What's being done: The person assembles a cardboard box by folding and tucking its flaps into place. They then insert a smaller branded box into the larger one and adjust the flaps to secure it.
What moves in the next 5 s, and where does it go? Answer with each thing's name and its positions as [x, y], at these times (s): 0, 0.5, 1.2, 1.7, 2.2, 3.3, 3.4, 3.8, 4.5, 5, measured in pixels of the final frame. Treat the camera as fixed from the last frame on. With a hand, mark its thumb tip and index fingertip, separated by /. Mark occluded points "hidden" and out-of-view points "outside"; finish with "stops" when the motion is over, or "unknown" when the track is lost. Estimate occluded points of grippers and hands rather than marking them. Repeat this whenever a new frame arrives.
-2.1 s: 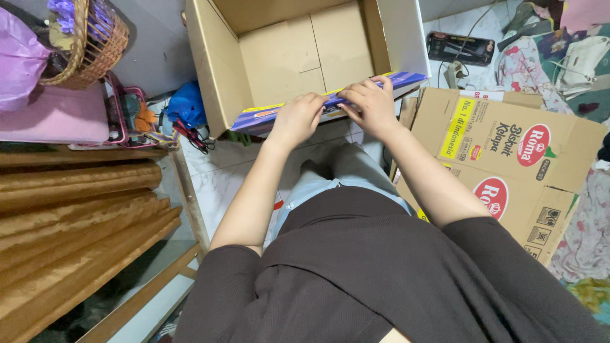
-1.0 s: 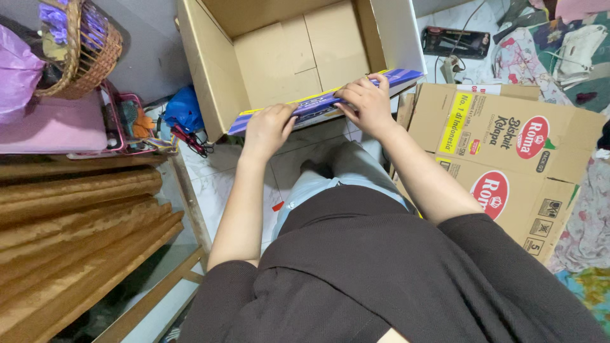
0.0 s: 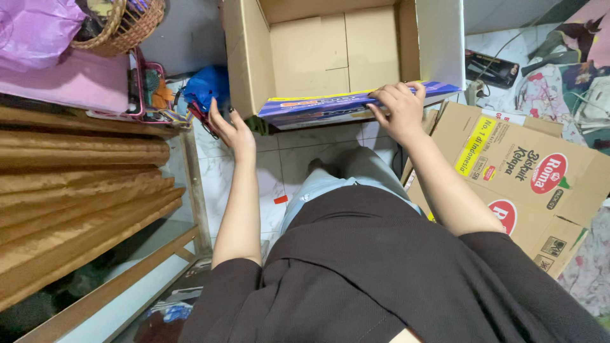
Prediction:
open cardboard box with purple printed flaps: [338, 53] [336, 50] [347, 50] [348, 46] [352, 26] [355, 31] [356, 33] [345, 51] [341, 66] [342, 48]
left hand: [238, 113]/[219, 100] [220, 115]/[203, 116] [273, 104]/[270, 70] [286, 98]/[288, 75] [284, 93]/[251, 58] [277, 106]/[256, 93] [277, 107]/[260, 95] [280, 112]/[265, 101] [282, 111]/[270, 96] [278, 108]/[265, 89]
right hand: [369, 104]/[373, 97] [367, 106]/[374, 96] [367, 107]/[371, 93] [334, 106]/[328, 80] [299, 97]/[291, 65] [268, 66]/[291, 50] [262, 67]/[291, 59] [254, 70]/[276, 72] [267, 73]/[266, 80] [261, 56]/[263, 58]

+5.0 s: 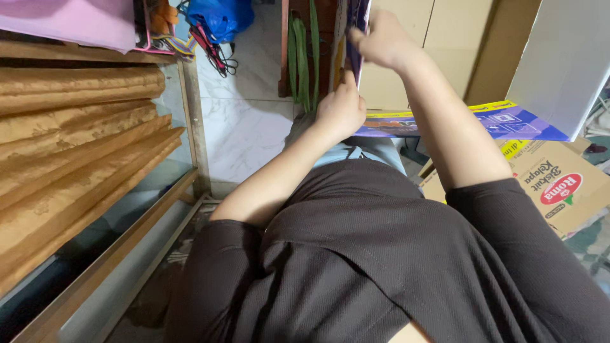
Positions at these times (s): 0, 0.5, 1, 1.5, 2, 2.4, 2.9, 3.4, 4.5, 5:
open cardboard box with purple printed flaps: [465, 52] [467, 36] [468, 31] [472, 30] [473, 33] [473, 39] [461, 48] [486, 51] [468, 57] [473, 59]
left hand: [358, 99]/[346, 71] [357, 100]/[344, 68] [354, 101]/[342, 71] [355, 100]/[342, 69] [354, 96]/[343, 66] [354, 95]/[342, 63] [360, 88]/[345, 46] [382, 54]/[368, 12] outside outside

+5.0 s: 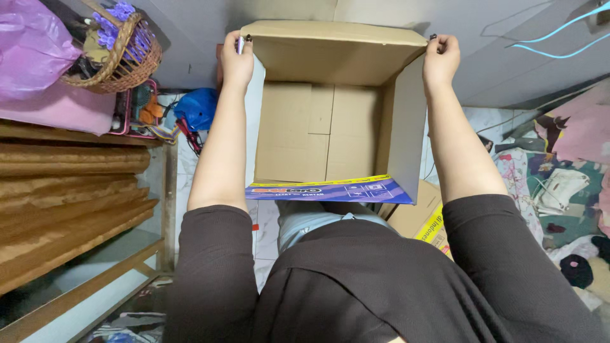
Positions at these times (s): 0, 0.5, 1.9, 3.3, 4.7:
open cardboard box with purple printed flaps: [334, 118] [332, 118] [322, 120] [325, 127] [325, 135]
left hand: [249, 41]/[243, 34] [247, 44]/[242, 32] [241, 44]/[236, 29] [250, 66]/[248, 36] [258, 66]/[254, 47]
right hand: [434, 37]/[433, 42] [436, 38]/[435, 38] [429, 46]/[435, 38] [413, 85]/[417, 51] [401, 74]/[412, 68]

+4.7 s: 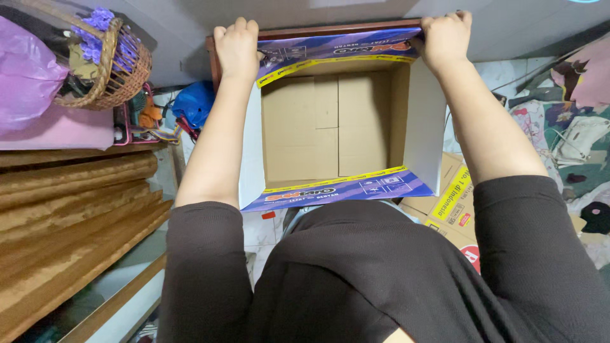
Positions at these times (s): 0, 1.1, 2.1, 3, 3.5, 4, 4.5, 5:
left hand: [259, 56]/[253, 35] [273, 49]/[272, 36] [313, 39]/[307, 31] [317, 41]/[314, 33] [247, 91]/[228, 68] [242, 89]/[238, 74] [268, 117]/[254, 87] [325, 209]/[331, 185]
right hand: [414, 43]/[426, 35] [393, 41]/[401, 28] [343, 34]/[347, 29] [346, 42]/[347, 30] [439, 93]/[456, 78] [441, 88]/[440, 86] [386, 127]/[388, 108] [336, 179]/[338, 165]

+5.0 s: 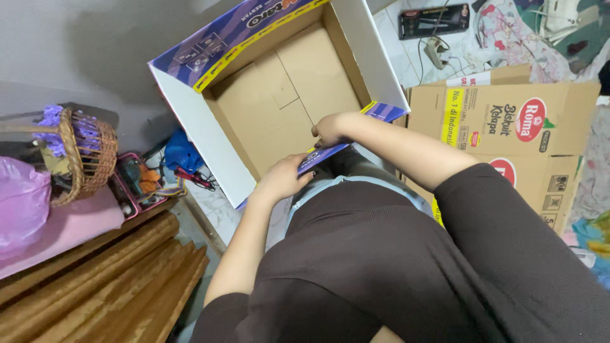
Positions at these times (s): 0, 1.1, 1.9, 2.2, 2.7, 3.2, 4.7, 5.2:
left hand: [312, 177]/[310, 153] [313, 184]/[312, 158] [314, 184]/[319, 158] [317, 182]/[325, 159] [317, 182]/[321, 159] [315, 176]/[316, 153] [208, 164]/[191, 153] [215, 166]/[194, 151]
right hand: [320, 149]/[318, 137] [311, 143]/[313, 127] [310, 142]/[307, 140] [310, 141]/[306, 138] [314, 146]/[308, 128] [310, 133]/[312, 115] [238, 173]/[240, 178] [212, 104]/[205, 98]

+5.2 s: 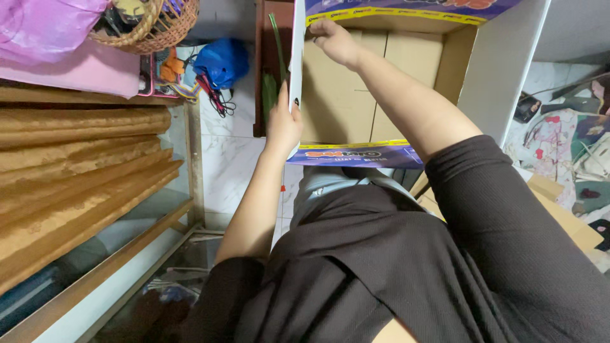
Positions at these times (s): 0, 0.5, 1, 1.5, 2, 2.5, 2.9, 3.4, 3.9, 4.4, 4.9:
open cardboard box with purple printed flaps: [396, 78] [401, 81] [393, 74] [393, 80] [380, 80] [389, 79] [395, 82] [417, 78] [423, 74] [407, 88] [396, 103]
left hand: [295, 108]/[284, 80] [294, 110]/[287, 80] [294, 103]/[284, 76] [356, 166]/[368, 130] [345, 166]/[354, 152] [351, 166]/[361, 152] [352, 169]/[362, 152] [404, 161]/[418, 151] [408, 153]/[418, 142] [383, 158]/[387, 149] [388, 157]/[389, 152]
right hand: [316, 42]/[312, 31] [316, 35]/[312, 12] [351, 99]/[346, 93] [400, 167]/[397, 142] [409, 165]/[401, 157] [451, 167]/[446, 162] [454, 163]/[452, 159] [445, 159]/[446, 158] [441, 148]/[444, 150] [438, 153]/[440, 153] [444, 158]/[449, 154]

